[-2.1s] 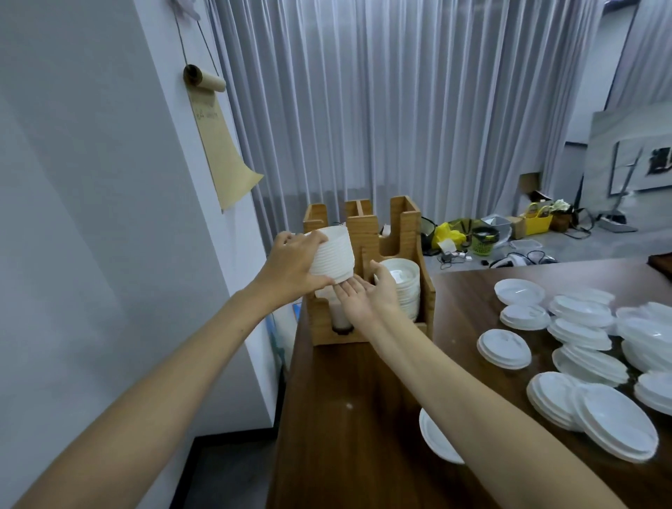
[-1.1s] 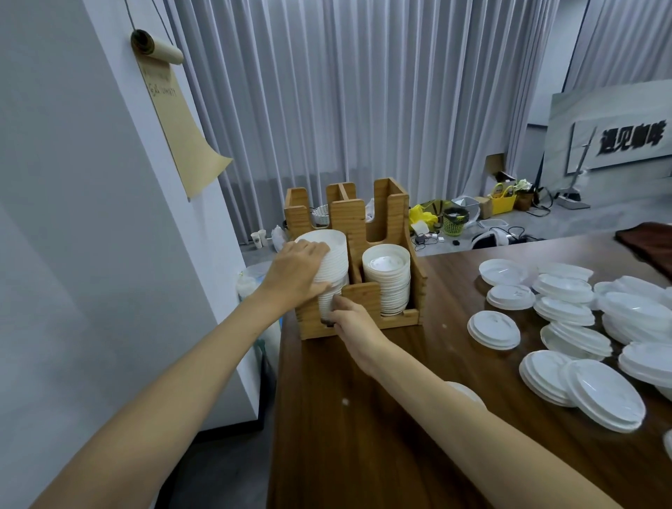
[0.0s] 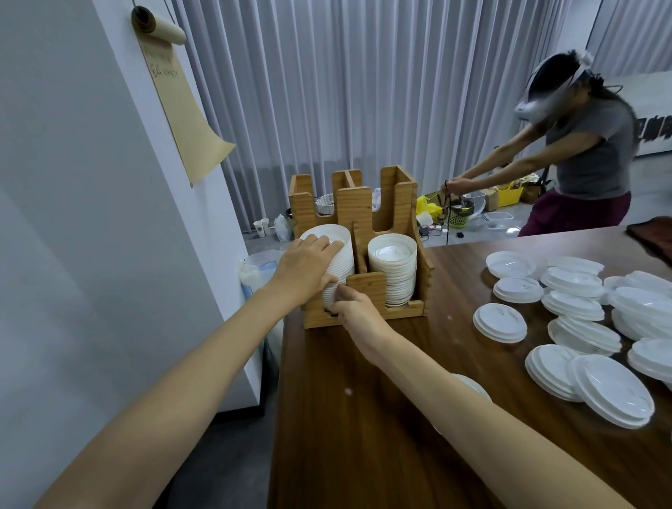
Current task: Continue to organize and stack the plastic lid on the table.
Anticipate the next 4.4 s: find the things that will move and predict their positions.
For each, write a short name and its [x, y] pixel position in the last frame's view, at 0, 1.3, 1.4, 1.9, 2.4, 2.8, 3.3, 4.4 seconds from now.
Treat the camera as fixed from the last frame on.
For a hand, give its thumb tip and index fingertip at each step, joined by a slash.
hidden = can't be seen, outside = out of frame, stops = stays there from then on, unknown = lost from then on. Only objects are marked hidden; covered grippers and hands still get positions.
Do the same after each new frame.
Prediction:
short stack of small white lids: [500, 322] [500, 322] [500, 325] [507, 335] [491, 381] [482, 413] [486, 413] hidden
left hand: [339, 273]/[341, 236] [461, 350]/[465, 330] [452, 352]/[454, 336] [460, 334]/[453, 324] [449, 397]/[457, 379] [435, 435]/[450, 419] [455, 434]/[458, 428] [553, 415]/[521, 367]
right hand: [325, 307]/[335, 285] [484, 332]/[488, 304] [483, 339]/[486, 307] [471, 350]/[489, 294] [465, 450]/[497, 336] [458, 458]/[486, 342] [458, 448]/[486, 343] [578, 394]/[591, 355]

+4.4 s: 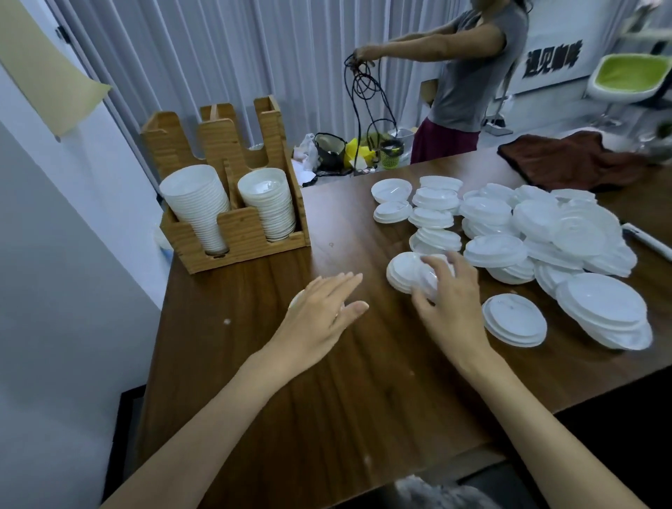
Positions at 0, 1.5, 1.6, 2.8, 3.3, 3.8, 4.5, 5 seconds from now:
few large white lids: [435, 279] [259, 280] [233, 291] [239, 319] stops
short stack of small white lids: [404, 272] [404, 272] [404, 272] [396, 287] [360, 276] [323, 277] [325, 273] [336, 262]
few small white lids: hidden hidden hidden hidden hidden [377, 260] [411, 301] [411, 301]
left hand: [366, 302]/[364, 272] [261, 301]/[260, 274] [240, 314]/[246, 292] [339, 295]/[358, 283] [333, 266]/[347, 269] [301, 273]/[309, 281] [302, 271]/[310, 275] [316, 273]/[313, 230]
right hand: [410, 286]/[422, 254] [279, 302]/[275, 276] [270, 321]/[278, 275] [376, 304]/[403, 253] [334, 305]/[371, 234] [353, 278]/[388, 224] [363, 270]/[368, 254] [344, 276]/[333, 262]

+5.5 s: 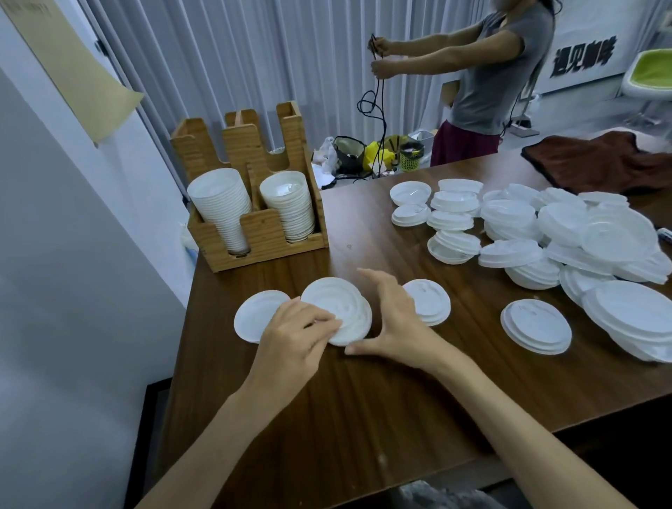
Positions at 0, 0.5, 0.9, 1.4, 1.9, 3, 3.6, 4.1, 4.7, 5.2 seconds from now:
short stack of small white lids: [332, 304] [344, 316] [346, 315] hidden hidden hidden hidden hidden hidden hidden
few small white lids: [426, 301] [426, 301] [426, 301] [405, 282] [341, 288] [340, 315] hidden hidden hidden hidden
short stack of small white lids: [536, 325] [536, 325] [536, 325] [536, 325] [536, 325] [536, 325] [536, 325] [440, 288] [374, 296] [371, 296]
left hand: [328, 330]/[337, 318] [346, 340]/[353, 330] [356, 334]/[358, 332] [347, 293]/[354, 290] [334, 296]/[342, 278] [366, 322]/[368, 307] [388, 295]/[396, 298] [378, 277]/[388, 287] [370, 314]/[374, 309] [394, 306]/[392, 309]
right hand: [342, 349]/[357, 271] [330, 343]/[350, 270] [351, 352]/[361, 267] [376, 294]/[417, 235] [333, 346]/[374, 252] [332, 336]/[362, 261] [484, 307]/[519, 280] [407, 294]/[448, 244] [351, 332]/[403, 248] [362, 324]/[398, 251]

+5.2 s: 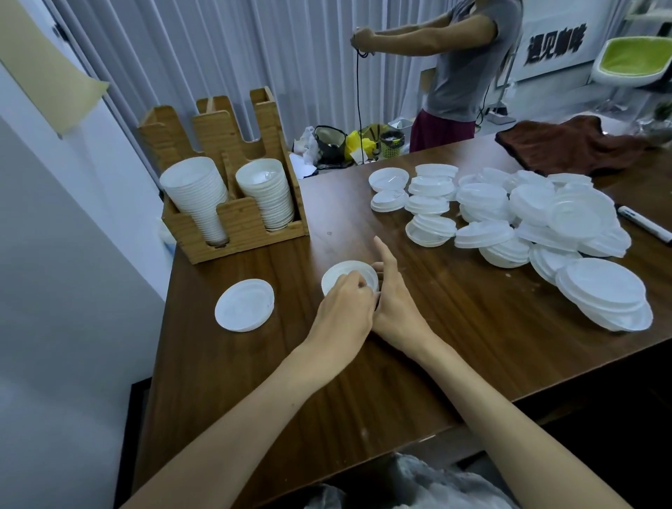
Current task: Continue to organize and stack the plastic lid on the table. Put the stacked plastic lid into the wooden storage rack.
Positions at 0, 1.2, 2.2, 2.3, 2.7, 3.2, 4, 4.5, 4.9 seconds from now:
upturned small white lid stack: [350, 283] [299, 227] [250, 142] [250, 147] [260, 159] stops
left hand: [373, 288]/[371, 292] [295, 249]/[299, 223] [252, 158]/[246, 136] [249, 165]/[243, 144] [255, 178]/[255, 157] [251, 173]/[256, 165] [271, 162]/[276, 168] [280, 148]/[286, 140] [368, 179]/[367, 181]
right hand: [343, 308]/[375, 234] [296, 227]/[322, 194] [276, 155]/[274, 159] [289, 168]/[285, 162] [287, 178]/[279, 164] [284, 179]/[284, 167] [281, 182]/[282, 169] [301, 180]/[294, 171] [395, 182]/[385, 177]

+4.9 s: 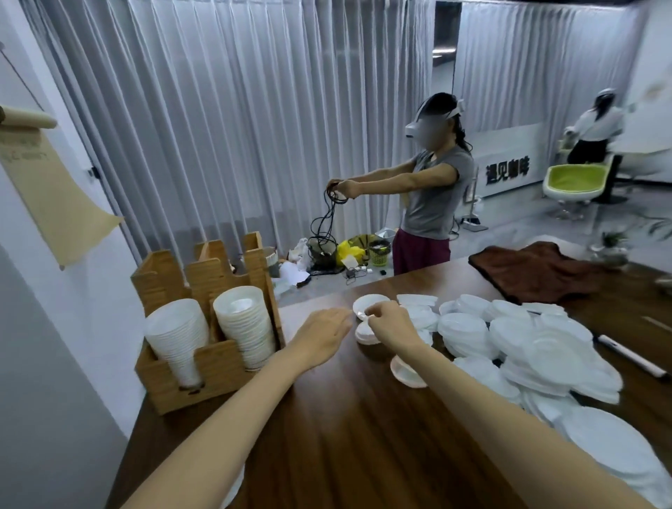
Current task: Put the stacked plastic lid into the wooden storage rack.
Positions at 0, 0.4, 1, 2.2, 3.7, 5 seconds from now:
few small white lids: [366, 334] [377, 332] [359, 365] [322, 428] stops
upturned large white lid: [369, 305] [369, 305] [369, 305] [309, 382] outside outside
large white lid: [417, 300] [408, 309] [394, 323] [335, 451] outside outside
left hand: [348, 318]/[348, 318] [379, 317]/[376, 309] [372, 340]/[368, 352] [291, 401]/[311, 400] outside/[328, 491] outside
right hand: [375, 320]/[365, 313] [393, 300]/[399, 293] [382, 336]/[397, 324] [349, 488]/[345, 484] outside/[325, 430] outside/[319, 438]

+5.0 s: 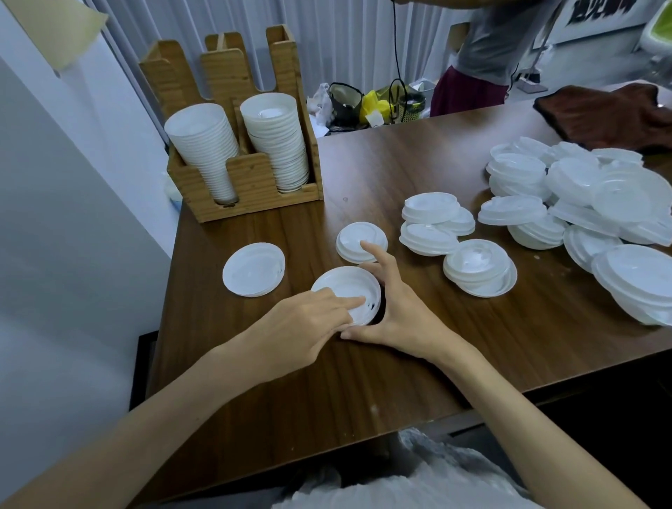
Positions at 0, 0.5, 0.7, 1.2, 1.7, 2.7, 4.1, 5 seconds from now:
few small white lids: [361, 241] [361, 241] [361, 241] [361, 241] [361, 241] [356, 241] [342, 286] [342, 286]
upturned large white lid: [348, 294] [347, 293] [334, 279] [241, 257] [254, 261] [245, 256] stops
large white lid: [350, 299] [349, 298] [336, 285] [243, 262] [254, 266] hidden hidden hidden
short stack of small white lids: [428, 239] [428, 239] [428, 239] [428, 239] [428, 239] [428, 239] [378, 251] [338, 276]
left hand: [336, 326]/[347, 328] [343, 315]/[362, 298] [347, 311]/[354, 285] [245, 282]/[247, 248] [256, 285]/[262, 257] [280, 265]/[289, 243] [356, 231]/[367, 235] [352, 295]/[359, 288]
right hand: [339, 336]/[360, 243] [334, 334]/[355, 241] [321, 317]/[347, 229] [250, 304]/[276, 207] [246, 298]/[274, 212] [325, 248]/[329, 213] [409, 246]/[393, 245] [332, 309]/[353, 226]

